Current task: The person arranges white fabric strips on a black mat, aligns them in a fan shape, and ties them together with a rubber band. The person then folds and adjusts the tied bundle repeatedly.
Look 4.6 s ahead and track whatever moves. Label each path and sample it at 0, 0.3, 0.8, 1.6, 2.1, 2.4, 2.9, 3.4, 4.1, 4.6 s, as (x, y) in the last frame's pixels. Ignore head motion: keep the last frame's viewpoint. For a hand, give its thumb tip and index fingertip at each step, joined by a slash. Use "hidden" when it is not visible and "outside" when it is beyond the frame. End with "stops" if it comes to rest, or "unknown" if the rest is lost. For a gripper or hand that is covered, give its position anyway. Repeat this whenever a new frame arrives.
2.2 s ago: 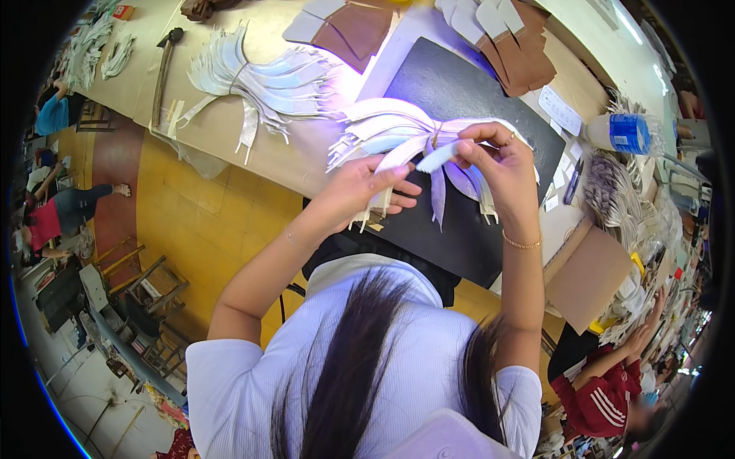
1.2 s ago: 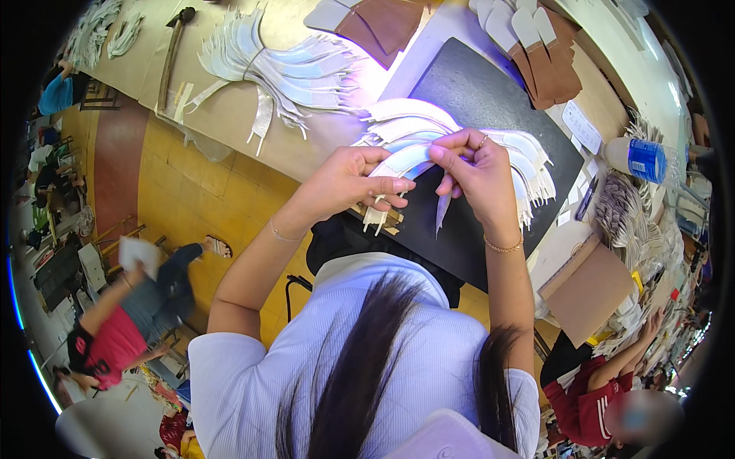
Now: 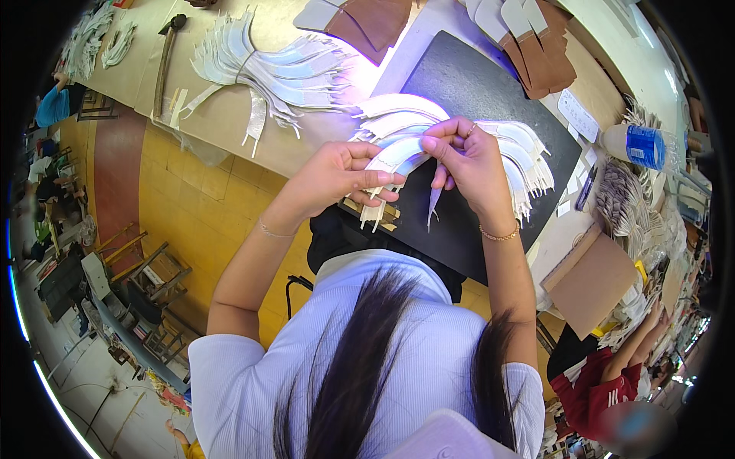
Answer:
left hand: (390, 167)/(395, 160) (389, 177)/(395, 161) (387, 167)/(393, 161) (379, 153)/(385, 159) (380, 152)/(386, 158) (380, 151)/(386, 156) (386, 182)/(378, 162) (366, 161)/(363, 155) (363, 155)/(366, 149) (361, 161)/(362, 144)
right hand: (422, 138)/(425, 137) (422, 140)/(426, 138) (419, 140)/(423, 139) (422, 146)/(424, 135) (420, 140)/(431, 125) (436, 127)/(439, 120) (431, 170)/(432, 150) (431, 155)/(433, 129) (430, 154)/(429, 130) (444, 165)/(438, 160)

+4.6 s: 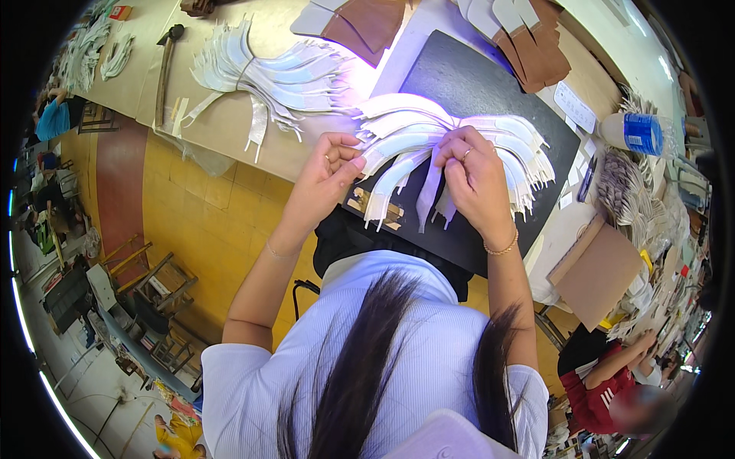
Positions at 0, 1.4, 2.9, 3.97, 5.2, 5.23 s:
left hand: (363, 162)/(363, 145) (380, 174)/(384, 167) (391, 154)/(388, 151) (382, 169)/(391, 161) (376, 174)/(380, 159) (374, 170)/(378, 152)
right hand: (445, 162)/(439, 157) (426, 166)/(426, 153) (430, 185)/(428, 179) (428, 164)/(431, 151) (432, 182)/(429, 176) (432, 181)/(429, 174)

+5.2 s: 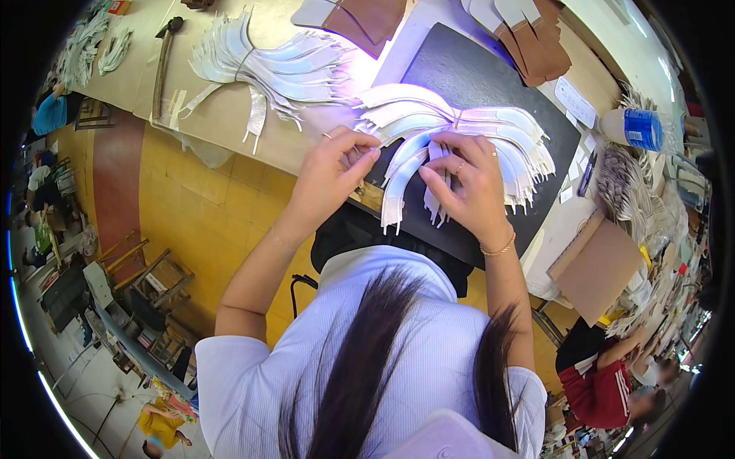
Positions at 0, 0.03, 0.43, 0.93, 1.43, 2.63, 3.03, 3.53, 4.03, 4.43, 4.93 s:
tied bundle of curved white fabric strips: (456, 123) (456, 123) (458, 118) (457, 117) (456, 118) (456, 117) (454, 115) (454, 114) (456, 117) (471, 151) (474, 153)
left hand: (377, 160)/(382, 145) (375, 156)/(380, 138) (365, 140)/(374, 101) (363, 102)/(371, 98) (371, 82)/(369, 86) (363, 117)/(361, 110) (364, 127)/(351, 128) (368, 131)/(357, 128) (381, 89)/(368, 89) (400, 172)/(397, 168) (407, 170)/(403, 167)
right hand: (434, 169)/(431, 163) (434, 168)/(430, 161) (434, 156)/(423, 133) (433, 156)/(423, 129) (432, 157)/(424, 129) (429, 158)/(428, 129) (428, 158)/(429, 123) (427, 157)/(429, 121) (441, 158)/(432, 141) (461, 175)/(461, 161) (422, 176)/(432, 159)

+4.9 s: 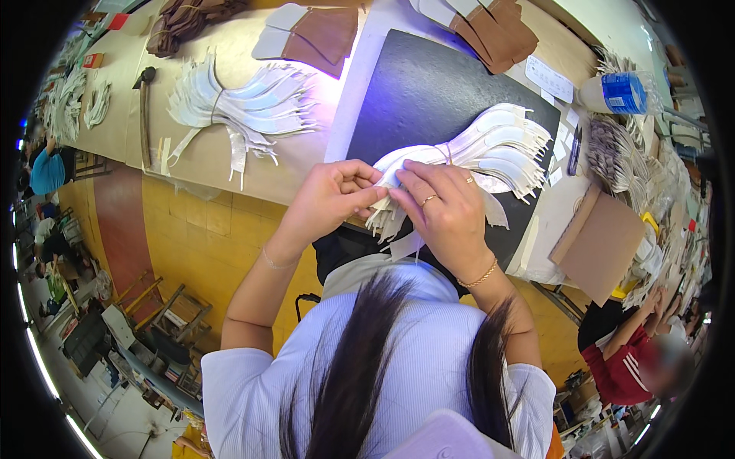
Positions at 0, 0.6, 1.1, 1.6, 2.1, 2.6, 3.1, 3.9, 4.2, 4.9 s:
tied bundle of curved white fabric strips: (448, 160) (448, 160) (441, 158) (444, 157) (438, 162) (435, 160) (433, 162) (438, 158) stops
small pale blue film strip: (394, 178) (398, 178) (426, 168) (401, 171) (558, 128) (398, 179) (398, 178) (398, 175) (397, 174) (403, 168)
left hand: (384, 189)/(382, 185) (387, 191)/(386, 186) (380, 191)/(382, 188) (381, 194)/(384, 192) (378, 204)/(382, 202) (377, 202)/(381, 194) (380, 203)/(384, 197) (378, 188)/(379, 197) stops
right hand: (399, 193)/(405, 174) (399, 194)/(407, 180) (437, 169)/(437, 164) (399, 178)/(416, 165) (550, 115)/(557, 122) (398, 171)/(402, 166) (392, 176)/(397, 170) (411, 170)/(407, 150) (411, 168)/(411, 147) (420, 152)/(421, 128)

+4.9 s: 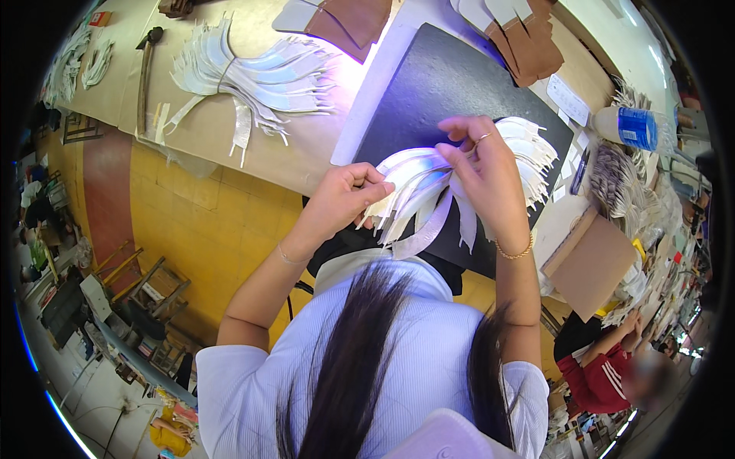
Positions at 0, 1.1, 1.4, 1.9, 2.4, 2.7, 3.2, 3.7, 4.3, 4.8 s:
small pale blue film strip: hidden hidden hidden hidden hidden (424, 180) (457, 169) (481, 152) (446, 148) (417, 146)
left hand: (392, 185)/(387, 192) (386, 189)/(383, 182) (405, 182)/(399, 178) (410, 171)/(415, 171) (396, 195)/(401, 187) (413, 195)/(416, 188) (409, 196)/(413, 190) (387, 189)/(392, 174) (425, 200)/(417, 158) (397, 193)/(390, 161)
right hand: (439, 152)/(442, 128) (441, 178)/(431, 158) (441, 182)/(443, 170) (445, 176)/(443, 158) (408, 198)/(425, 178) (412, 192)/(430, 183) (470, 162)/(466, 167) (523, 146)/(506, 151) (426, 99)/(418, 101) (418, 153)/(420, 140)

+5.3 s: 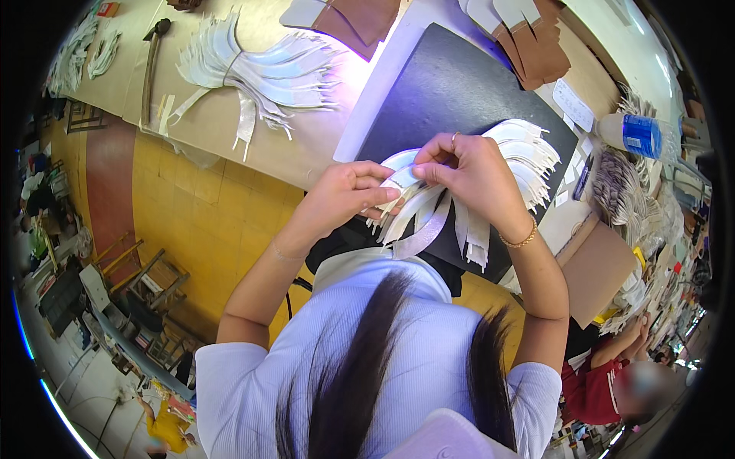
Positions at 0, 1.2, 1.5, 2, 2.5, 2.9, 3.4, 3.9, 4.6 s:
left hand: (396, 192)/(398, 181) (396, 176)/(396, 183) (396, 177)/(395, 183) (406, 199)/(408, 197) (372, 176)/(371, 168) (387, 198)/(388, 187) (374, 192)/(393, 186) (355, 183)/(368, 162) (361, 182)/(371, 167)
right hand: (418, 170)/(424, 164) (437, 162)/(439, 153) (437, 158)/(439, 149) (436, 169)/(426, 143) (438, 188)/(435, 164) (437, 214)/(446, 204) (448, 204)/(442, 193) (451, 210)/(432, 199) (442, 208)/(419, 187)

